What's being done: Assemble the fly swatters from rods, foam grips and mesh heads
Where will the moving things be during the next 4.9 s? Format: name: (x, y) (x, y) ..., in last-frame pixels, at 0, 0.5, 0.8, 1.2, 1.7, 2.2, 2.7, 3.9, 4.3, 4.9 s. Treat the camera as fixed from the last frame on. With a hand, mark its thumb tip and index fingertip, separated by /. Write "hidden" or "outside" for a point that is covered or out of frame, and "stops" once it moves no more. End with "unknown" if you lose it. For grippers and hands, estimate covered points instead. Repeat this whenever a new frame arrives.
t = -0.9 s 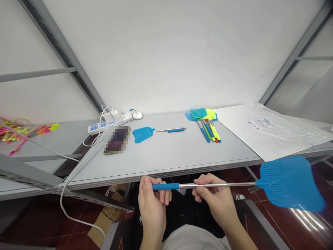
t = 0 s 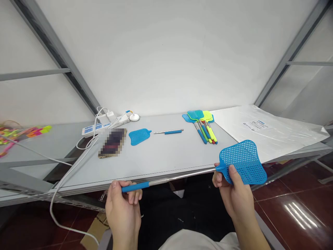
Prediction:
blue telescopic fly swatter: (193, 174) (210, 176) (259, 208) (188, 161) (153, 183) (182, 138) (204, 122) hidden hidden hidden
telescopic metal rod: (166, 132) (166, 132) (166, 132) (166, 132) (166, 132) (166, 132) (169, 131) (182, 150) (174, 145) (170, 140)
blue foam grip: (173, 132) (173, 132) (173, 132) (173, 132) (173, 132) (173, 132) (173, 133) (179, 150) (176, 151) (170, 148)
left hand: (121, 179)/(128, 185) (163, 182)/(173, 191) (193, 202)/(198, 203) (169, 187)/(173, 181) (138, 181)/(149, 176) (163, 147)/(166, 141) (172, 139)/(171, 133) (177, 154)/(176, 142) (177, 153)/(175, 145) (174, 151)/(164, 137)
right hand: (230, 165)/(220, 164) (208, 175)/(196, 167) (203, 198)/(194, 193) (193, 183)/(192, 176) (181, 193)/(175, 186) (201, 156)/(198, 149) (210, 126)/(210, 124) (182, 152)/(185, 152) (181, 153)/(182, 155) (174, 152)/(170, 155)

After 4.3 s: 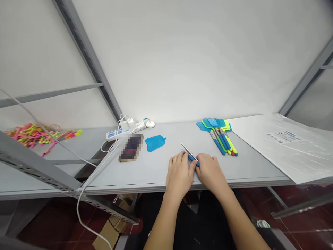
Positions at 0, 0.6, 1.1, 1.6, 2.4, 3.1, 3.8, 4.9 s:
telescopic metal rod: (190, 153) (189, 148) (221, 161) (221, 173) (218, 201) (190, 206) (192, 184) (165, 110)
blue foam grip: (193, 160) (189, 157) (180, 183) (191, 196) (181, 192) (167, 200) (176, 185) hidden
left hand: (195, 162)/(192, 154) (192, 160)/(182, 145) (180, 186)/(180, 170) (193, 201)/(199, 183) (165, 167)/(163, 163) (147, 177)/(165, 172) (176, 176)/(180, 180) (166, 118)/(168, 129)
right hand: (198, 162)/(198, 164) (191, 161)/(187, 163) (211, 163)/(205, 168) (199, 184)/(198, 187) (216, 203)/(208, 198) (193, 210)/(193, 219) (195, 186)/(191, 186) unknown

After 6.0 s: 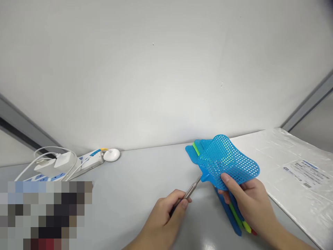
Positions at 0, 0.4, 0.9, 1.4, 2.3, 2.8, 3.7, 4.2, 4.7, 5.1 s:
telescopic metal rod: (189, 192) (190, 194) (193, 192) (196, 198) (194, 197) (194, 197) (199, 209) (199, 219) (187, 207) (192, 249)
blue mesh swatter head: (228, 164) (230, 161) (227, 155) (232, 158) (225, 158) (229, 157) (227, 168) (218, 179) (203, 173) (223, 187)
left hand: (189, 200)/(192, 210) (188, 202)/(192, 209) (190, 203)/(194, 212) (191, 209)/(195, 217) (190, 206)/(194, 214) (190, 207)/(194, 216) (193, 211)/(198, 231) (200, 229)/(199, 249) (186, 206)/(191, 225) (203, 230)/outside
right hand: (220, 174)/(224, 194) (224, 173)/(227, 192) (228, 168)/(229, 186) (231, 175)/(236, 190) (228, 172)/(234, 188) (228, 173)/(234, 188) (225, 184)/(233, 189) (217, 195)/(230, 204) (223, 194)/(225, 196) (209, 216)/(203, 220)

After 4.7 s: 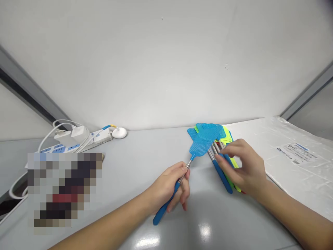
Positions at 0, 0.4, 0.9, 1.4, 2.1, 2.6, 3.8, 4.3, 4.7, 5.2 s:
telescopic metal rod: (187, 167) (190, 194) (196, 174) (196, 177) (187, 157) (187, 171) (194, 160) (200, 168) (200, 153) (201, 150)
blue foam grip: (164, 208) (164, 226) (159, 213) (156, 213) (105, 173) (107, 181) (95, 175) (109, 183) (93, 165) (97, 172)
blue mesh swatter head: (202, 144) (219, 154) (229, 135) (235, 139) (272, 137) (274, 162) (295, 147) (315, 150) (312, 142) (291, 126)
left hand: (186, 166)/(190, 179) (199, 181)/(199, 201) (192, 172)/(187, 191) (194, 173)/(187, 194) (158, 166)/(151, 171) (175, 175)/(169, 178) (163, 165)/(150, 170) (178, 173)/(163, 177) (156, 159)/(144, 166) (161, 163)/(150, 166)
right hand: (219, 156)/(220, 155) (205, 175)/(200, 176) (217, 149)/(212, 152) (210, 164)/(204, 170) (213, 150)/(209, 150) (198, 172)/(196, 167) (210, 159)/(214, 155) (199, 169)/(207, 169) (214, 153)/(223, 156) (215, 151)/(216, 147)

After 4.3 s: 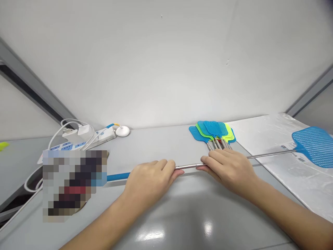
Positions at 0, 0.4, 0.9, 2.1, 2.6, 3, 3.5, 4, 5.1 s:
telescopic metal rod: (200, 165) (200, 150) (201, 147) (209, 147) (206, 162) (200, 172) (208, 151) (202, 172) (197, 171)
blue foam grip: (113, 178) (98, 161) (102, 168) (149, 155) (168, 168) (182, 175) (156, 157) (179, 175) (178, 173)
blue mesh swatter head: (316, 146) (314, 137) (292, 122) hidden hidden hidden (286, 137) (290, 150) (273, 163)
left hand: (179, 170)/(165, 174) (158, 157)/(146, 163) (162, 160)/(152, 163) (156, 155)/(146, 159) (173, 168)/(160, 172) (186, 178)/(172, 179) (161, 160)/(148, 165) (186, 178)/(168, 180) (186, 179)/(167, 180)
right hand: (200, 165)/(208, 166) (215, 151)/(224, 153) (216, 148)/(216, 145) (218, 148)/(216, 146) (209, 163)/(206, 158) (203, 172)/(204, 167) (214, 153)/(214, 151) (201, 174)/(205, 173) (204, 174)/(203, 175)

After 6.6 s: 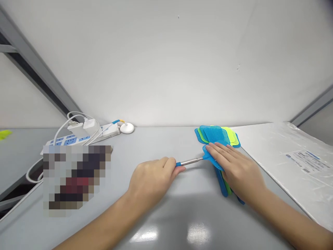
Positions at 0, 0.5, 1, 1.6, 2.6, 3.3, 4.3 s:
telescopic metal rod: (191, 161) (193, 168) (200, 151) hidden hidden hidden hidden
blue foam grip: (177, 165) (177, 181) (190, 183) hidden hidden hidden hidden
blue mesh swatter head: (216, 156) (215, 148) (208, 133) hidden hidden hidden hidden
bunch of blue and green fly swatters: (221, 151) (221, 151) (234, 155) (201, 155) (170, 164) (178, 170) (184, 170)
left hand: (181, 167)/(167, 172) (187, 178)/(179, 189) (200, 158)/(193, 167) (198, 155)/(178, 154) (168, 173)/(168, 153) (177, 171)/(171, 156) (139, 134)/(151, 143)
right hand: (225, 161)/(207, 150) (223, 152)/(206, 141) (229, 143)/(239, 160) (197, 169)/(191, 164) (181, 162)/(175, 148) (188, 166)/(186, 163) (208, 134)/(207, 134)

